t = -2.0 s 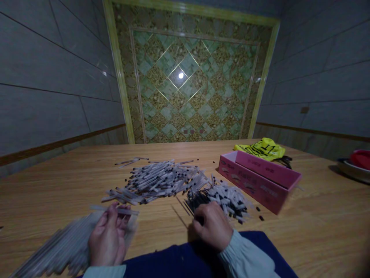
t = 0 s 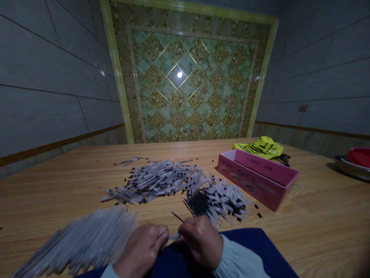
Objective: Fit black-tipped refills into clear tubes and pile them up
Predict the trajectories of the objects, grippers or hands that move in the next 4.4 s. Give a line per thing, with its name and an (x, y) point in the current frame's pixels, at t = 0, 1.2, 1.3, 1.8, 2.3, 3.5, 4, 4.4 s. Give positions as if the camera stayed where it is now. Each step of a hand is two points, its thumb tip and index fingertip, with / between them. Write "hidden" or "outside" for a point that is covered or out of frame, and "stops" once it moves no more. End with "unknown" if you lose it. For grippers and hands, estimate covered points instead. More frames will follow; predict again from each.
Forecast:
clear pen tube: (171, 237) (175, 229) (174, 232) (151, 215) (119, 198) hidden hidden hidden
thin black refill: (179, 218) (179, 218) (179, 218) (179, 218) (179, 218) (179, 218) (187, 211) hidden
left hand: (168, 233)/(164, 250) (166, 232)/(175, 229) (164, 233)/(172, 233) (153, 217)/(154, 225) (121, 201)/(122, 198) (109, 223)/(111, 215) unknown
right hand: (183, 239)/(180, 242) (181, 217)/(185, 240) (180, 223)/(185, 243) (202, 205)/(204, 206) (215, 186)/(215, 182) (164, 265)/(163, 249) (170, 250)/(171, 223) (163, 269)/(164, 236)

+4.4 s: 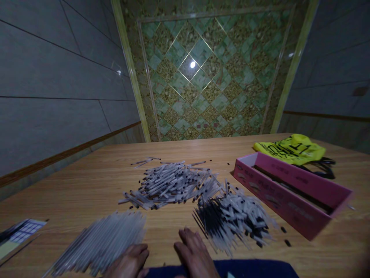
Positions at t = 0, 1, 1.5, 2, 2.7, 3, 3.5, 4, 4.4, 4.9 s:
clear pen tube: hidden hidden (178, 213) (180, 218) (183, 224) (187, 214) (182, 216) (180, 214) (179, 219) (176, 227)
right hand: outside/(175, 245) (173, 248)/(174, 244) outside/(173, 249) (183, 255)/(181, 237) (197, 226)/(196, 226) (203, 219)/(200, 219) (200, 218)/(197, 227) (201, 217)/(198, 227) (202, 216)/(197, 229) (189, 240)/(185, 259)

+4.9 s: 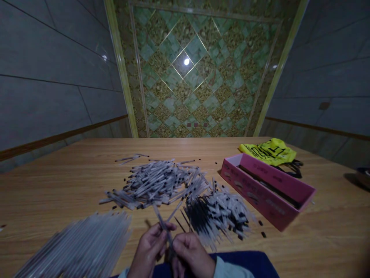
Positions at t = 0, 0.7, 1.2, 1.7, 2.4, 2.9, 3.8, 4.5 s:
clear pen tube: (163, 226) (154, 225) (156, 228) (166, 241) (155, 230) (155, 230) (151, 227) (152, 227)
left hand: (167, 230)/(171, 226) (162, 228)/(164, 229) (159, 227)/(163, 226) (167, 236)/(173, 246) (163, 228)/(164, 218) (161, 228)/(160, 227) stops
right hand: (176, 239)/(171, 258) (169, 247)/(171, 261) (214, 194)/(214, 193) (205, 197)/(203, 195) (177, 225)/(176, 229) (177, 226)/(176, 250) (173, 231)/(173, 249) (170, 238)/(175, 240)

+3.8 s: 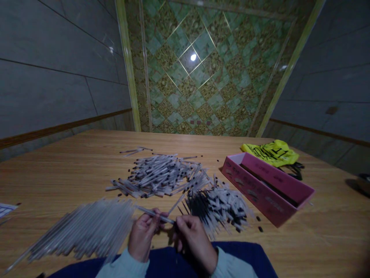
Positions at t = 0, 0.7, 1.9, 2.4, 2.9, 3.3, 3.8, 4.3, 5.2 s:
clear pen tube: (155, 214) (156, 215) (154, 212) (150, 211) (156, 213) (146, 209) (135, 199) hidden hidden
left hand: (161, 214)/(160, 213) (162, 214)/(161, 213) (158, 209)/(159, 210) (158, 208)/(158, 209) (160, 210)/(160, 210) (150, 204)/(152, 204) (138, 202)/(138, 203) (117, 206)/(113, 202) (166, 226)/(170, 218)
right hand: (175, 219)/(174, 235) (172, 225)/(177, 228) (175, 226)/(180, 226) (221, 192)/(222, 191) (173, 230)/(173, 234) (215, 200)/(214, 202) (189, 219)/(190, 222) (178, 233)/(176, 234) outside/(165, 272)

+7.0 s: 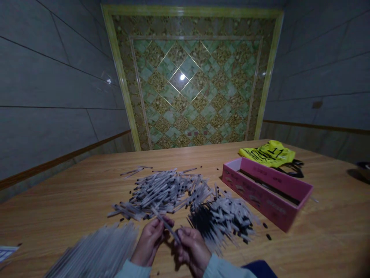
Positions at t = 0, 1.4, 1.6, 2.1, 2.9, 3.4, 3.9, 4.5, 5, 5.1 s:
clear pen tube: (165, 224) (160, 220) (161, 222) (164, 240) (163, 223) stops
left hand: (166, 222)/(168, 220) (162, 217)/(163, 215) (163, 219)/(165, 219) (169, 232)/(173, 228) (166, 221)/(167, 220) stops
right hand: (179, 233)/(177, 239) (214, 202)/(213, 195) (180, 222)/(180, 227) (186, 214)/(182, 212) (184, 221)/(182, 237) (179, 228)/(183, 232) (179, 229)/(180, 232) (177, 232)/(182, 229) (180, 228)/(181, 233) (179, 230)/(182, 234)

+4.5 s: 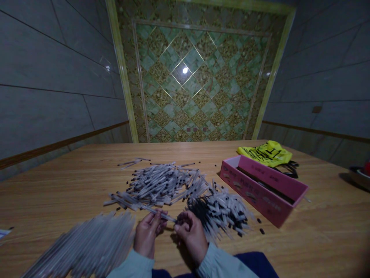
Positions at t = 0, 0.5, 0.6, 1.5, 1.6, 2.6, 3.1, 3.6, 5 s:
left hand: (162, 212)/(163, 211) (162, 212)/(163, 211) (162, 212)/(163, 211) (161, 212)/(163, 213) (162, 212)/(163, 212) (115, 220)/(114, 220) outside unknown
right hand: (174, 223)/(179, 221) (177, 219)/(177, 224) (175, 221)/(178, 225) (173, 225)/(176, 230) (171, 229)/(174, 233) (221, 207)/(220, 206) (220, 206)/(221, 205) (216, 200)/(216, 201) (175, 196)/(175, 191)

